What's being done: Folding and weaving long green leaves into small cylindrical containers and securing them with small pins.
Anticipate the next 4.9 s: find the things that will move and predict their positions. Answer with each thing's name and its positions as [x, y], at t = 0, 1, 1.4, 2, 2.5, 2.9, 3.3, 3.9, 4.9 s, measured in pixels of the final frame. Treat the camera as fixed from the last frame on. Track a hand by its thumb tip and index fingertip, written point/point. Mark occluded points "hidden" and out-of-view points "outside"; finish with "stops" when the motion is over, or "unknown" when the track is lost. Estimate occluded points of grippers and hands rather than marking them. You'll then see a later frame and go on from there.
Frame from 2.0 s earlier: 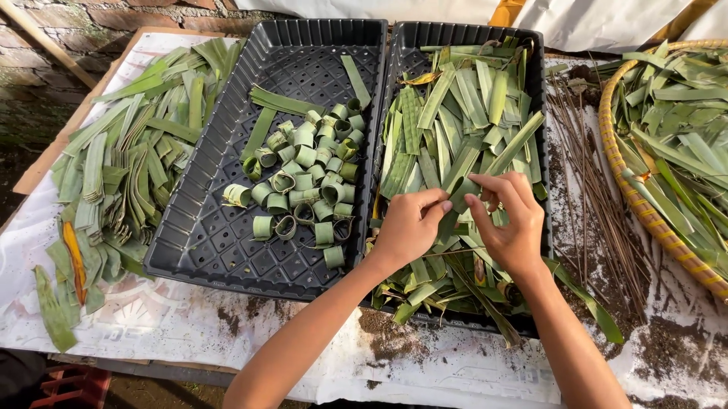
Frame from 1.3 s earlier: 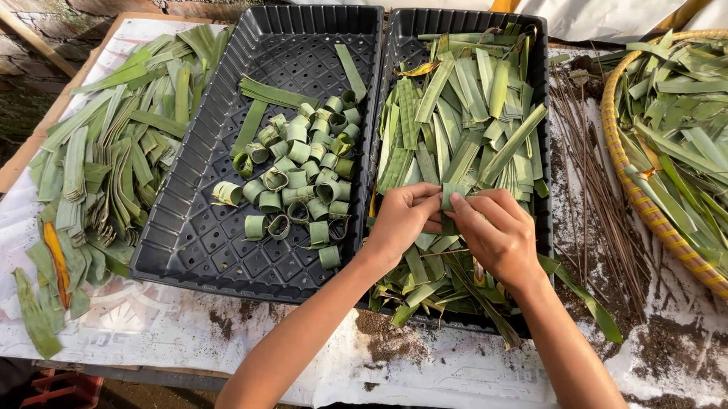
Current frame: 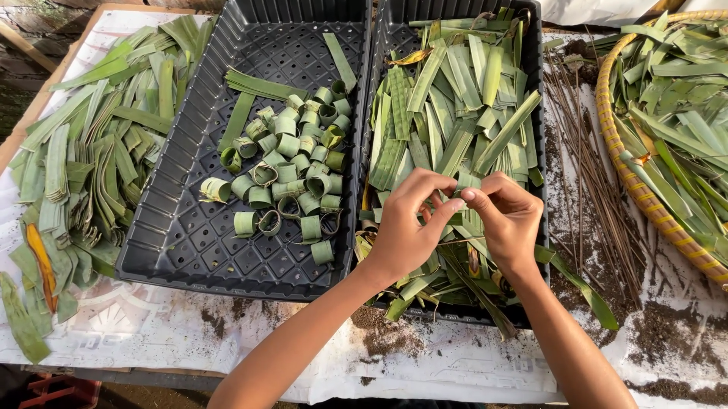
green leaf strip for a ring: [466, 184] [414, 160] [445, 145] [437, 144] [437, 148] [444, 155] [447, 151] [443, 167] [441, 162]
thin wooden pin stick: hidden hidden [512, 219] [507, 181] [510, 189] [508, 200] [509, 188] [508, 193] [501, 191]
left hand: [458, 198]/[459, 184] [411, 167]/[409, 165] [440, 151]/[439, 151] [429, 148]/[430, 149] [430, 153]/[429, 154] [441, 166]/[446, 163] [432, 155]/[442, 151] [433, 163]/[443, 164] [440, 174]/[446, 166]
right hand: [464, 190]/[472, 207] [429, 240]/[435, 238] [439, 227]/[439, 233] [460, 155]/[449, 166] [460, 158]/[448, 172] [461, 167]/[456, 189] [462, 158]/[459, 166] [464, 172]/[465, 178] [457, 166]/[452, 181]

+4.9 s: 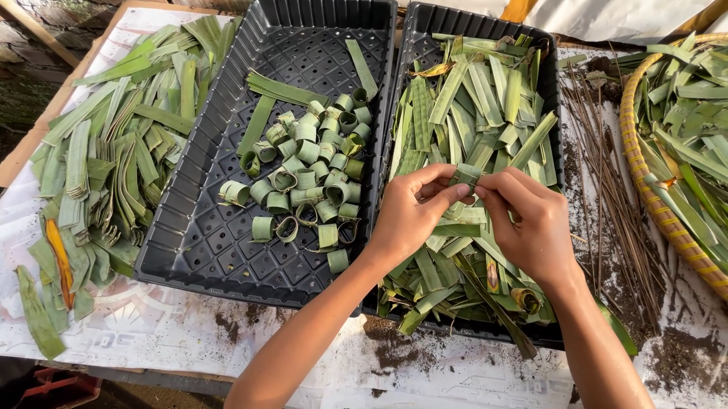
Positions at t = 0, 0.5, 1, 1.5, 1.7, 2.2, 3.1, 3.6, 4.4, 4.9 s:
green leaf strip for a ring: [465, 177] [458, 178] [452, 164] [456, 165] [438, 157] [455, 166] [487, 180] [470, 163] [404, 204] [296, 171]
thin wooden pin stick: [526, 209] [503, 208] [486, 190] [484, 185] [462, 187] [489, 179] [500, 211] [512, 199] [434, 195] [458, 215]
left hand: [464, 188]/[470, 181] [459, 184]/[464, 183] [449, 175]/[446, 179] [457, 179]/[452, 175] [443, 170]/[434, 176] [454, 177]/[452, 176] [480, 203]/[474, 196] [475, 181]/[479, 177] [390, 214]/[387, 201] [277, 184]/[299, 170]
right hand: [481, 182]/[475, 196] [464, 188]/[473, 200] [474, 195]/[489, 192] [489, 183]/[483, 197] [470, 197]/[474, 206] [488, 180]/[485, 176] [514, 220]/[511, 233] [515, 203]/[512, 196] [415, 211]/[413, 212] [353, 217]/[345, 216]

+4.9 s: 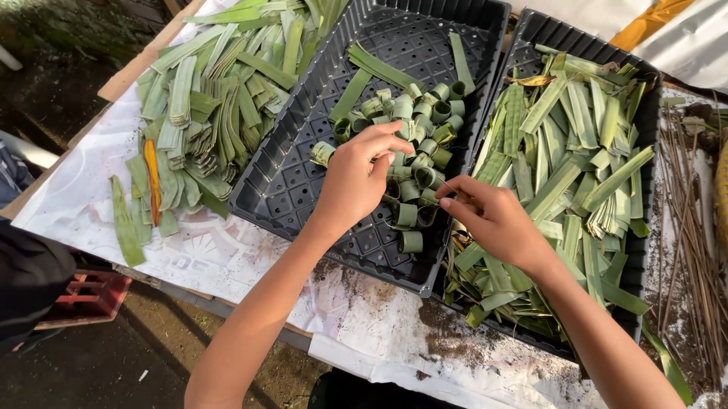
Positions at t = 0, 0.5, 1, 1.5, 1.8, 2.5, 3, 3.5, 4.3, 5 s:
green leaf strip for a ring: [388, 148] [414, 135] stops
green leaf strip for a ring: hidden hidden hidden [556, 196] [567, 201] [575, 227] [603, 212] [601, 235] [579, 221] [562, 224]
long pale green leaf strip: [554, 189] [554, 189] [554, 189] [564, 182] [553, 163] [530, 141] stops
thin wooden pin stick: [557, 224] [569, 246] [581, 267] [581, 267] [581, 267] hidden hidden hidden hidden hidden
left hand: [385, 154]/[412, 145] [481, 198]/[490, 201] [547, 210]/[539, 189] [538, 204]/[538, 189] [527, 178]/[526, 175] [573, 175]/[584, 182] [625, 194]/[635, 190] [593, 231]/[595, 236] [571, 220]/[577, 223] [555, 219]/[564, 218]
right hand: [448, 203]/[437, 200] [536, 228]/[523, 221] [578, 215]/[575, 202] [566, 192]/[594, 158] [575, 200]/[606, 155] [578, 238]/[570, 222] [594, 215]/[605, 192] [660, 209]/[655, 205] [594, 213]/[599, 195] [560, 257]/[574, 217]

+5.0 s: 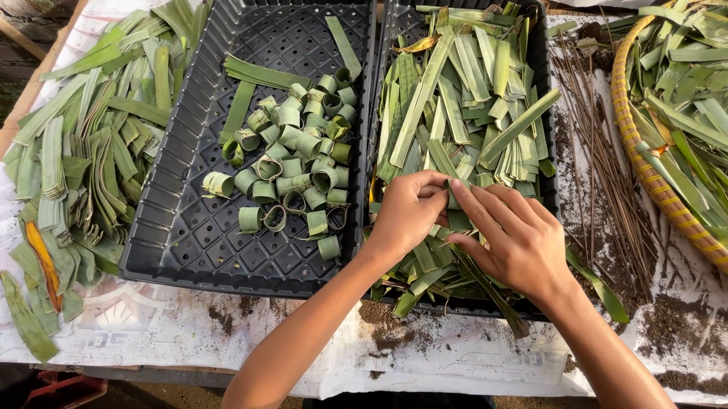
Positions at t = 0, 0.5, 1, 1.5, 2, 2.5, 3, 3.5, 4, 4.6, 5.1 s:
green leaf strip for a ring: [454, 195] [468, 190] [476, 184] [457, 167] [454, 164] [446, 168] [454, 165] [462, 154] [458, 175] [463, 192] [464, 188]
thin wooden pin stick: hidden hidden hidden hidden [468, 225] [461, 186] [463, 184] [469, 187] [474, 189] [473, 205] [472, 197]
left hand: [451, 190]/[461, 186] [451, 190]/[468, 180] [456, 180]/[465, 180] [448, 175]/[448, 173] [447, 172]/[446, 167] [441, 176]/[440, 172] [451, 172]/[451, 173] [460, 166]/[462, 162] [447, 176]/[460, 173] [448, 192]/[459, 186] [447, 190]/[461, 186]
right hand: [451, 233]/[456, 188] [467, 203]/[478, 211] [478, 182]/[481, 198] [469, 214]/[472, 191] [469, 220]/[465, 228] [470, 188]/[456, 193] [480, 190]/[462, 195] [476, 175]/[469, 187] [484, 186]/[476, 192] [481, 203]/[471, 219] [483, 195]/[474, 209]

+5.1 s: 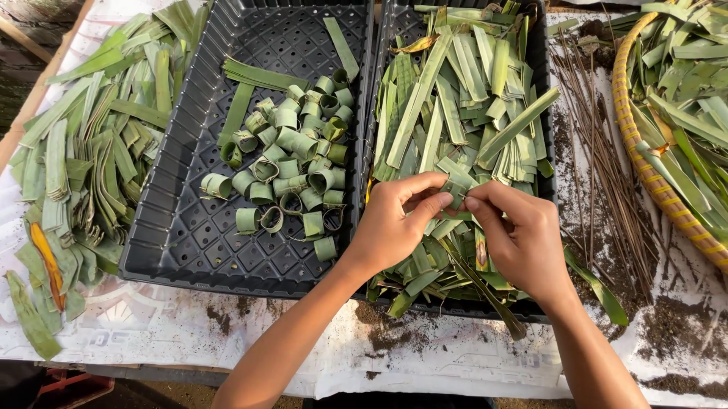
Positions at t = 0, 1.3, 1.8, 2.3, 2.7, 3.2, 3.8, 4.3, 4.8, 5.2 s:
green leaf strip for a ring: [457, 190] [439, 202] [440, 185] [443, 221] [435, 183] [436, 187] [436, 199] [456, 204] [402, 199] [409, 216]
thin wooden pin stick: [465, 199] hidden [450, 207] [471, 231] [457, 205] [464, 199] [451, 208] [470, 219] [464, 207] hidden
left hand: [440, 192]/[454, 187] [427, 199]/[428, 202] [434, 191]/[436, 196] [446, 225]/[448, 223] [430, 190]/[432, 188] [436, 194]/[438, 198] [432, 207]/[440, 204] [453, 215]/[460, 213] [406, 207]/[396, 190] [396, 217]/[394, 204]
right hand: [475, 196]/[467, 211] [461, 228]/[458, 213] [451, 223]/[434, 235] [493, 225]/[508, 245] [466, 211]/[465, 222] [496, 193]/[475, 205] [465, 206]/[460, 215] [485, 208]/[478, 217] [467, 206]/[467, 206] [416, 224]/[391, 196]

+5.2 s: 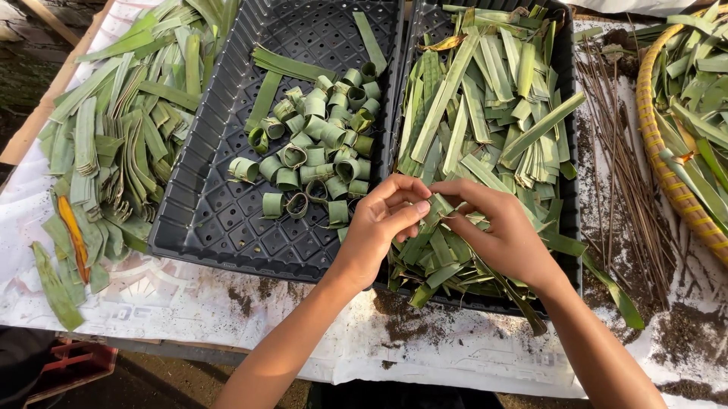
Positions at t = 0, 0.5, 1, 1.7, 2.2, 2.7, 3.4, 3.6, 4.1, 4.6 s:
green leaf strip for a ring: [439, 207] [376, 167] [329, 148] hidden hidden hidden hidden hidden hidden hidden
green leaf strip for a ring: hidden hidden hidden hidden [484, 103] [455, 85] [487, 133] [496, 140] [497, 157] [500, 151]
left hand: [426, 208]/[424, 195] [322, 183]/[335, 170] [274, 153]/[288, 148] [425, 162]/[425, 167] [480, 133]/[481, 138] [462, 123]/[465, 134] [483, 146]/[489, 152] [505, 144]/[503, 147] [503, 147]/[501, 162] [493, 157]/[484, 169]
right hand: [445, 215]/[423, 187] [381, 181]/[386, 171] [341, 141]/[333, 141] [473, 133]/[489, 123] [501, 121]/[498, 124] [470, 137]/[457, 134] [515, 97]/[506, 88] [522, 104]/[499, 97] [515, 136]/[490, 129] [499, 136]/[498, 112]

